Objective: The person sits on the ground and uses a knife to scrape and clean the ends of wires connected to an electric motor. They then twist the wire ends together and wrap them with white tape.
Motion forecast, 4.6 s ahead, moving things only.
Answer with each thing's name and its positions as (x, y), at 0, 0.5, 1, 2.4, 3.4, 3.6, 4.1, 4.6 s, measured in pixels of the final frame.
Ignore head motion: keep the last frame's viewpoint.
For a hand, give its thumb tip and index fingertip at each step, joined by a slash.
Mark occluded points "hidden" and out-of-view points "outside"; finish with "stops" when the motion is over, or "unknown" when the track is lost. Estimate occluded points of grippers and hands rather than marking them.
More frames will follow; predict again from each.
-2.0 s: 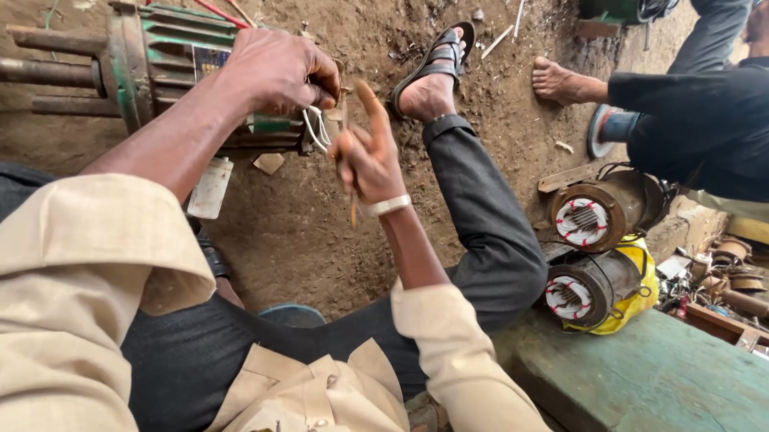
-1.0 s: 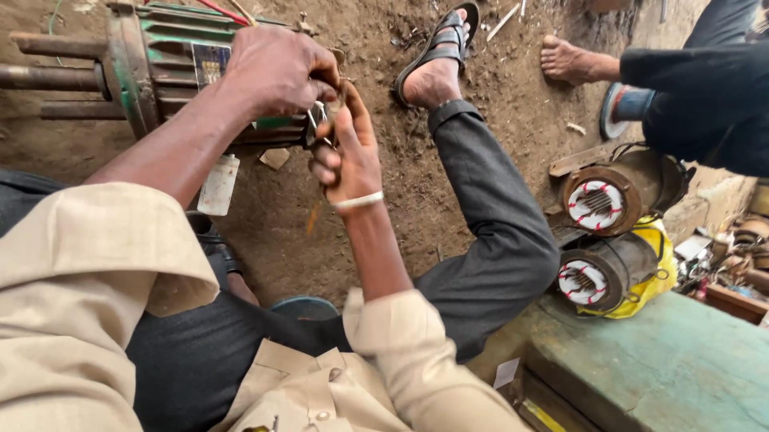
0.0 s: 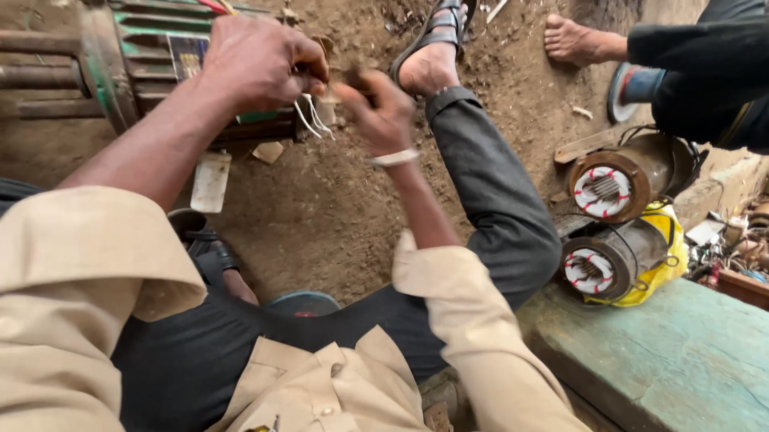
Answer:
thin knife blade with orange end: (364, 96) (359, 91) (332, 93) (398, 87) (368, 105) (397, 106) (367, 83) (378, 84)
thin copper motor lead wire: (333, 89) (321, 95) (311, 100) (337, 87) (331, 100) (338, 101) (330, 108) (324, 111)
left hand: (310, 91)/(315, 78) (296, 84)/(309, 78) (302, 94)/(312, 85) (319, 95)/(311, 85) (317, 94)/(313, 80) (315, 98)/(313, 88) (308, 105)/(314, 97) (301, 103)/(314, 91)
right hand: (338, 90)/(347, 85) (320, 113)/(338, 87) (316, 111)/(335, 86) (348, 84)/(368, 75) (347, 105)/(352, 106) (367, 120)/(385, 96) (349, 132)/(362, 82) (326, 137)/(342, 82)

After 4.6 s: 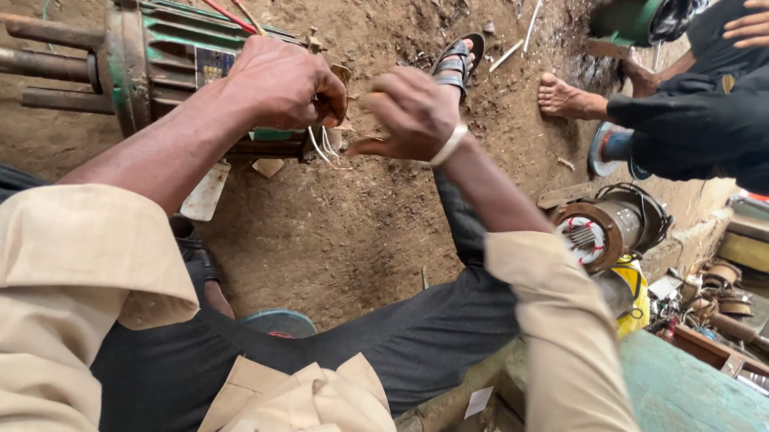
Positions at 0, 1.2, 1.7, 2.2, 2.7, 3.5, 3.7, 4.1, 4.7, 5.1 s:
thin knife blade with orange end: (402, 110) (430, 172) (431, 164) (403, 190) (430, 156) (406, 120) (437, 157) (377, 136) (377, 130) (356, 130)
thin copper motor lead wire: (342, 127) (354, 107) (359, 102) (361, 105) (362, 110) (357, 121) (358, 115) (348, 115) (348, 114) (336, 109)
left hand: (322, 117)/(335, 108) (338, 104)/(338, 95) (337, 102)/(332, 97) (341, 107)/(336, 97) (340, 113)/(337, 101) (330, 119)/(332, 107) (338, 118)/(333, 106) (338, 118)/(332, 105) (326, 116)/(327, 112) (333, 118)/(325, 112)
right hand: (347, 154)/(368, 105) (426, 128)/(417, 111) (446, 129)/(437, 104) (446, 138)/(438, 134) (427, 116)/(428, 110) (373, 144)/(411, 132) (402, 148)/(432, 134) (356, 118)/(383, 92) (366, 104)/(376, 89) (349, 114)/(342, 124)

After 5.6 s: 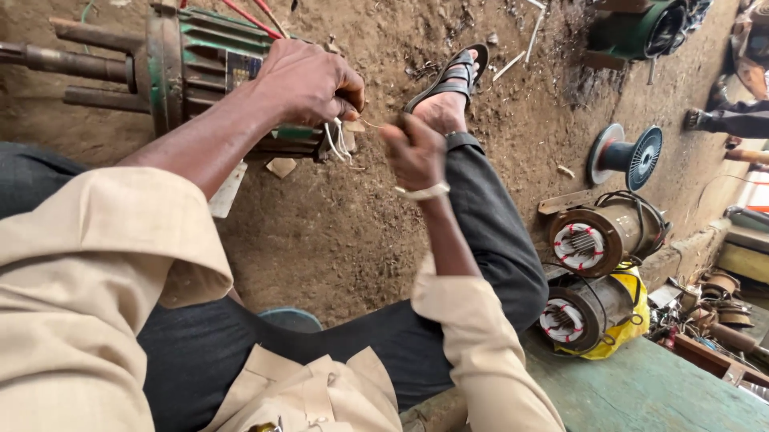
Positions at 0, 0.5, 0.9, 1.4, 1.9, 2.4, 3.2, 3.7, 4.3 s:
thin knife blade with orange end: (408, 144) (356, 179) (355, 192) (346, 184) (384, 160) (363, 133) (433, 157) (407, 147) (405, 140)
thin copper motor lead wire: (368, 124) (359, 113) (366, 119) (366, 118) (367, 122) (352, 135) (366, 128) (360, 127) (358, 128)
left hand: (347, 116)/(343, 113) (347, 116)/(340, 108) (348, 116)/(340, 107) (347, 116)/(342, 107) (344, 120)/(337, 115) (334, 123)/(335, 120) stops
right hand: (380, 123)/(379, 131) (377, 134)/(367, 111) (388, 134)/(375, 116) (382, 124)/(371, 121) (363, 125)/(377, 112) (345, 138)/(365, 125) (400, 164)/(430, 130) (378, 135)/(380, 98) (393, 130)/(390, 98)

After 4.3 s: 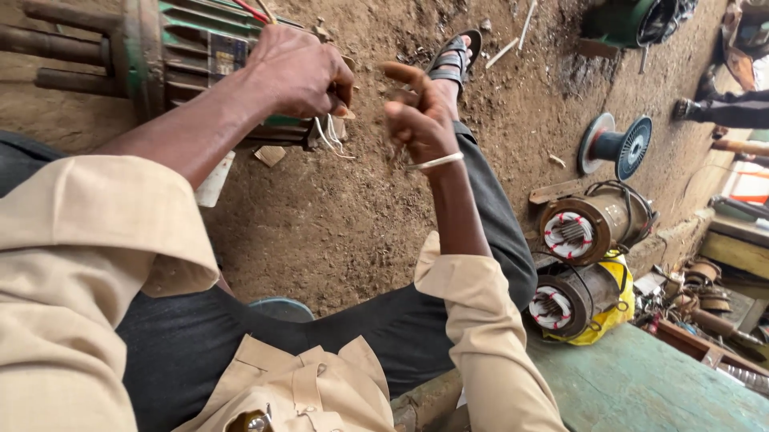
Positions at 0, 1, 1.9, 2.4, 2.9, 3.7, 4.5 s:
thin knife blade with orange end: (406, 126) (426, 128) (411, 139) (383, 179) (419, 187) (381, 113) (401, 67)
thin copper motor lead wire: (358, 113) (356, 115) (359, 102) (360, 106) (366, 101) (355, 105) (340, 109)
right hand: (395, 115)/(392, 82) (384, 128)/(402, 127) (408, 117)/(411, 94) (388, 123)/(386, 105) (454, 132)/(448, 127) (353, 110)/(368, 113) (338, 127)/(360, 101)

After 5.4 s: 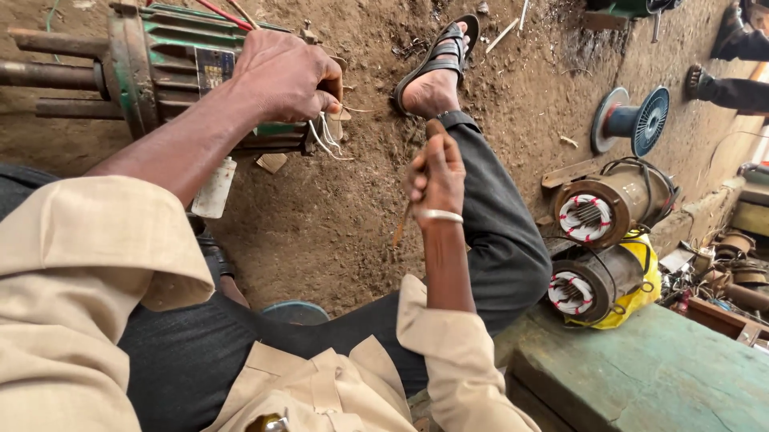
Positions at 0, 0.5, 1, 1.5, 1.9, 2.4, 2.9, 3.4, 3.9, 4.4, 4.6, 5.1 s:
thin knife blade with orange end: (415, 190) (413, 183) (393, 145) (366, 116) (428, 64) (401, 131) (380, 126) (408, 126) (386, 127) (349, 162) (342, 156) (353, 159)
thin copper motor lead wire: (353, 109) (353, 114) (354, 115) (340, 120) (342, 115) (343, 110) (334, 104) (340, 115) (342, 101) (336, 101) (343, 97) (338, 95)
right hand: (429, 127)/(423, 107) (409, 134)/(413, 127) (378, 116)/(384, 105) (343, 128)/(359, 105) (352, 131)/(371, 108) (361, 125)/(384, 104) (340, 107)/(354, 101) (356, 101)/(381, 106) (366, 93)/(363, 102) (356, 123)/(343, 94) (354, 113)/(343, 93) (368, 99)/(359, 91)

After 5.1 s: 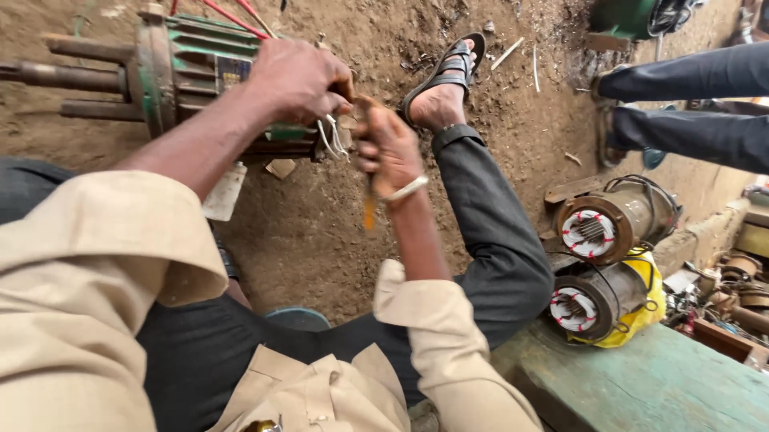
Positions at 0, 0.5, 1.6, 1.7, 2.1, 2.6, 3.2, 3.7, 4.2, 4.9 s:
thin knife blade with orange end: (369, 168) (379, 167) (368, 145) (397, 149) (385, 128) (416, 144) (429, 134) (377, 129) (373, 139) (361, 174)
thin copper motor lead wire: (357, 108) (357, 111) (356, 113) (353, 114) (347, 118) (355, 125) (354, 117) (344, 115) (351, 120) (346, 122)
left hand: (344, 113)/(337, 106) (337, 109)/(332, 102) (332, 107)/(332, 101) (331, 108)/(331, 100) (329, 119)/(330, 109) (327, 124)/(329, 112) (330, 119)/(330, 110) (327, 113)/(335, 107) (330, 120)/(335, 110) (330, 124)/(331, 110)
right hand: (384, 111)/(375, 104) (376, 118)/(365, 107) (358, 102)/(364, 85) (412, 108)/(418, 91) (358, 119)/(369, 111) (371, 142)/(393, 130) (396, 130)/(420, 115) (348, 116)/(370, 87) (350, 131)/(354, 109) (357, 138)/(347, 110)

